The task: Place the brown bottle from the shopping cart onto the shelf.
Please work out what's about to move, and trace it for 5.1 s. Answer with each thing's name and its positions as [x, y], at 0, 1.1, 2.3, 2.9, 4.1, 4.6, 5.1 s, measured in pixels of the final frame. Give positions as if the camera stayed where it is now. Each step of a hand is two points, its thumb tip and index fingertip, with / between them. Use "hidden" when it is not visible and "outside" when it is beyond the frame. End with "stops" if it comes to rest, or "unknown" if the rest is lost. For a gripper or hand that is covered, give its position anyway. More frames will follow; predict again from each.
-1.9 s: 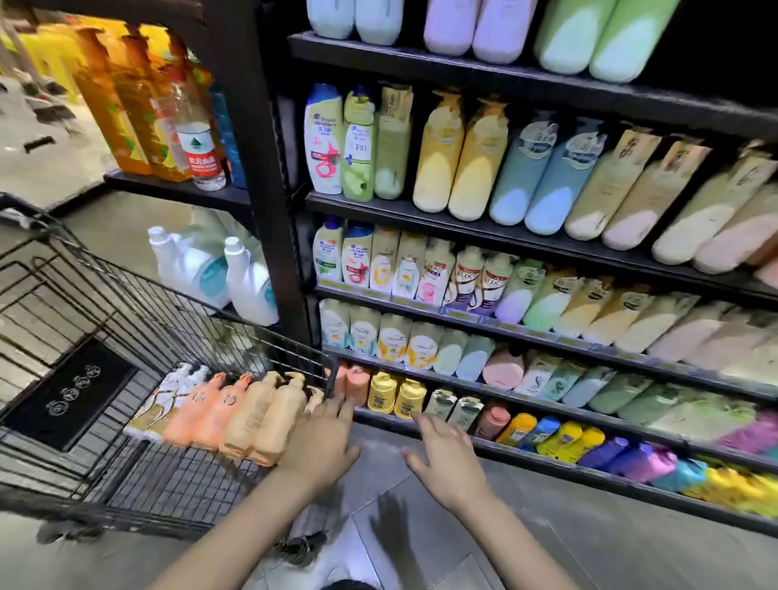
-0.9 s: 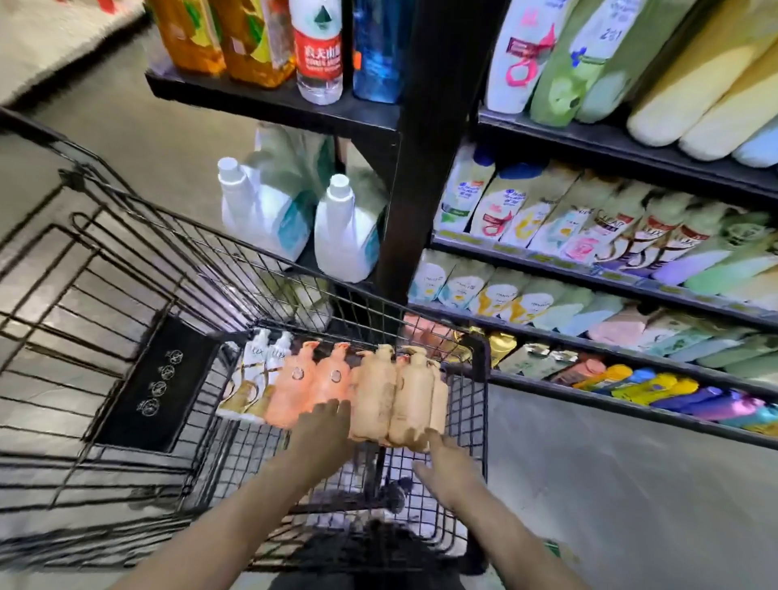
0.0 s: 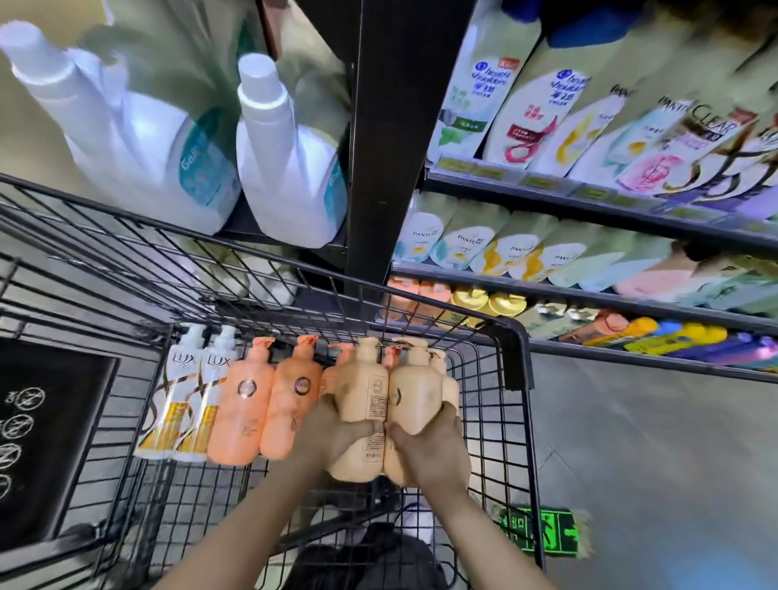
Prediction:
beige pump bottle: [361, 414] [432, 574] hidden hidden hidden hidden hidden
beige pump bottle: [413, 411] [671, 586] hidden hidden hidden hidden hidden
left hand: [386, 429]/[355, 406] outside/[400, 450] unknown
right hand: [389, 422]/[434, 411] outside/[647, 520] unknown

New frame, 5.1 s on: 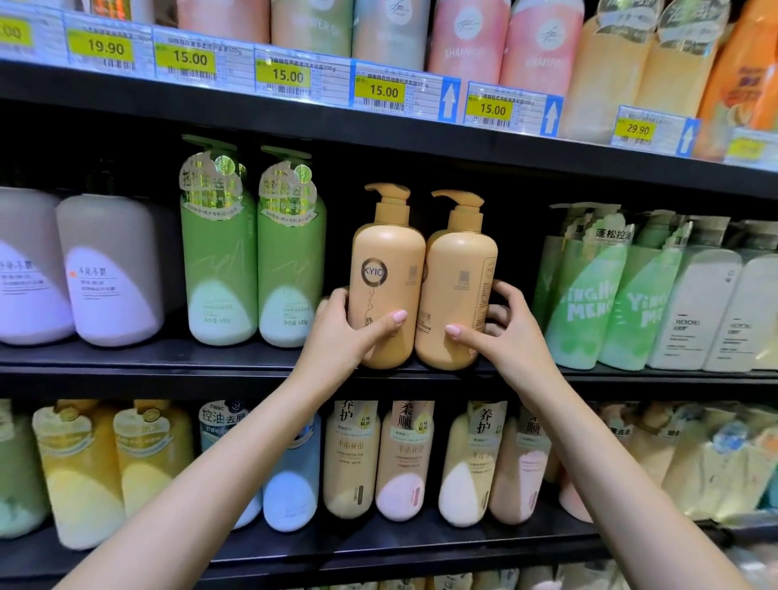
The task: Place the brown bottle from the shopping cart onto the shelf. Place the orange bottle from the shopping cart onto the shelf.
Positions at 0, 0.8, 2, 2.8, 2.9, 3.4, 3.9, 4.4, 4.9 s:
beige pump bottle: [385, 286] [385, 274] [356, 257] [351, 263] [351, 263] hidden hidden hidden hidden
beige pump bottle: [456, 290] [445, 281] [401, 261] [399, 265] [399, 265] hidden hidden hidden hidden
left hand: [407, 314]/[375, 298] [398, 298]/[374, 312] [365, 276]/[347, 275] [383, 397]/[361, 328] [308, 496]/[287, 392] unknown
right hand: [449, 330]/[485, 284] [435, 316]/[455, 292] [402, 292]/[412, 265] [401, 362]/[410, 314] [366, 428]/[376, 363] unknown

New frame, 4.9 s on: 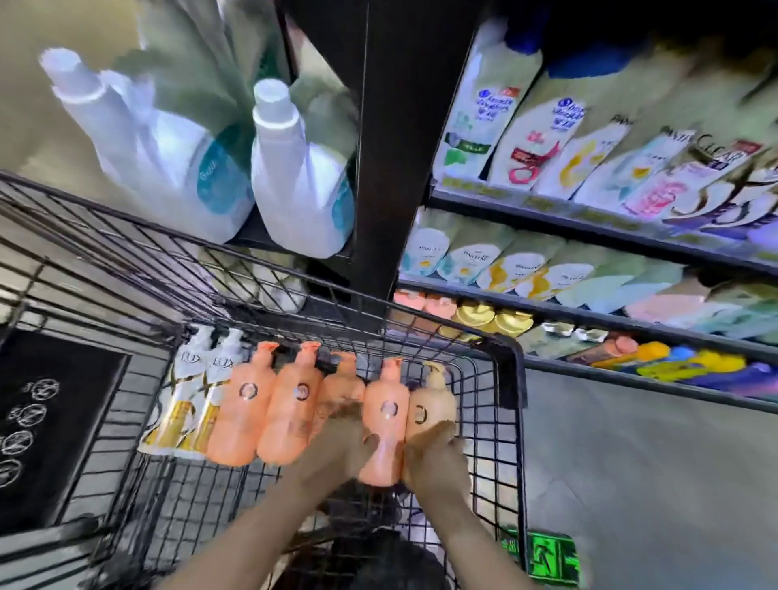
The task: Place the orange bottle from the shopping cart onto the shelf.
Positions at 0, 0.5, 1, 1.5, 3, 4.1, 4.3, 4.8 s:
beige pump bottle: [430, 422] [431, 420] [428, 425] [425, 425] [580, 557] hidden hidden hidden
orange pump bottle: [384, 426] [381, 427] [381, 431] [372, 437] outside hidden hidden hidden
left hand: [373, 430]/[360, 420] [405, 404]/[376, 369] [399, 436]/[372, 380] [383, 448]/[362, 382] [542, 557]/[476, 476] unknown
right hand: [411, 439]/[453, 427] [411, 440]/[461, 421] [405, 448]/[449, 429] [405, 446]/[448, 428] outside/[565, 519] unknown

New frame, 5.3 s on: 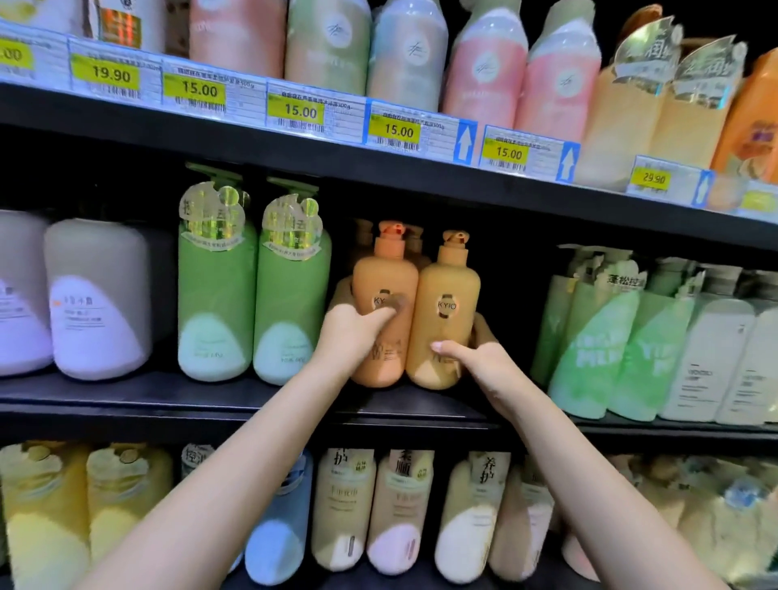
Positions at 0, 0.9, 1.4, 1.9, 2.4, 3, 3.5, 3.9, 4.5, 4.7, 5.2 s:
beige pump bottle: [442, 319] [429, 307] [422, 304] [421, 312] stops
orange pump bottle: [382, 313] [372, 296] [371, 295] [369, 290] [360, 314] stops
left hand: [398, 298]/[375, 307] [388, 321]/[341, 308] [387, 317]/[340, 308] [387, 336]/[373, 340] [408, 587]/[406, 491] unknown
right hand: [427, 348]/[444, 318] [417, 336]/[439, 312] [411, 332]/[434, 308] [430, 364]/[462, 329] outside/[490, 531] unknown

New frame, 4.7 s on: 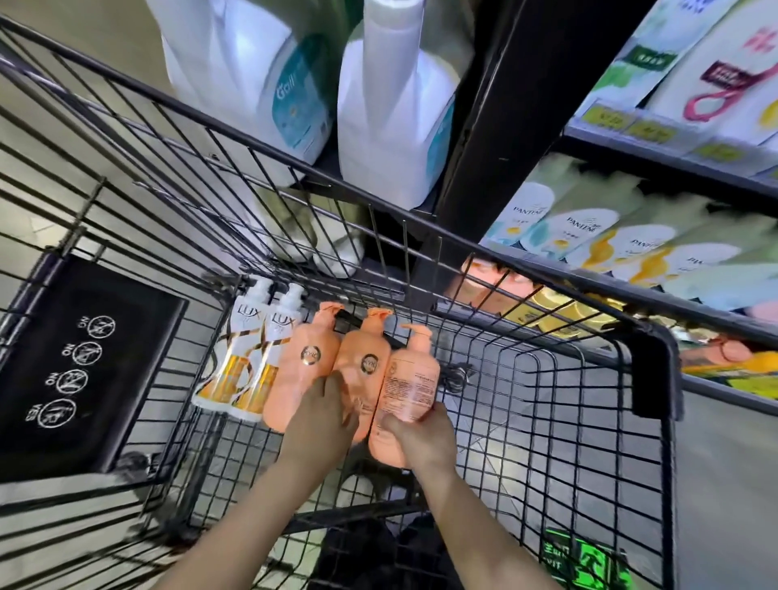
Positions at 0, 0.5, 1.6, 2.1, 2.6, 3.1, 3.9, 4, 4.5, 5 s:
orange pump bottle: [405, 399] [453, 440] hidden hidden hidden hidden hidden hidden hidden hidden
left hand: [356, 407]/[343, 376] [380, 391]/[333, 357] unknown
right hand: [375, 415]/[405, 408] [435, 465]/[452, 444] unknown

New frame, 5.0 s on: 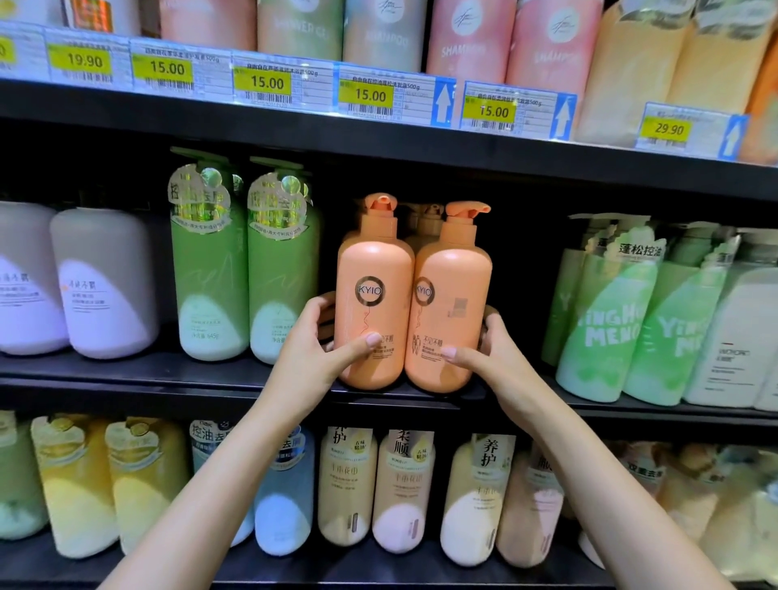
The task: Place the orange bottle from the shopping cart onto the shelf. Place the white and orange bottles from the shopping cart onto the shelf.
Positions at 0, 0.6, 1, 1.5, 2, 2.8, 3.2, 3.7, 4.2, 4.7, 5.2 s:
orange pump bottle: [373, 304] [373, 303] [369, 299] [363, 291] [359, 288] [353, 285] [251, 333] hidden hidden hidden hidden
orange pump bottle: [447, 308] [446, 306] [442, 303] [430, 295] [424, 293] [422, 295] [335, 346] hidden hidden hidden hidden
left hand: [375, 340]/[350, 298] [393, 348]/[346, 296] [388, 345]/[342, 298] [377, 334]/[341, 333] [378, 326]/[348, 328] [387, 350]/[334, 320] outside unknown
right hand: [432, 359]/[460, 308] [420, 360]/[471, 302] [423, 353]/[455, 311] [413, 347]/[449, 306] [407, 344]/[457, 313] [411, 335]/[472, 312] outside unknown

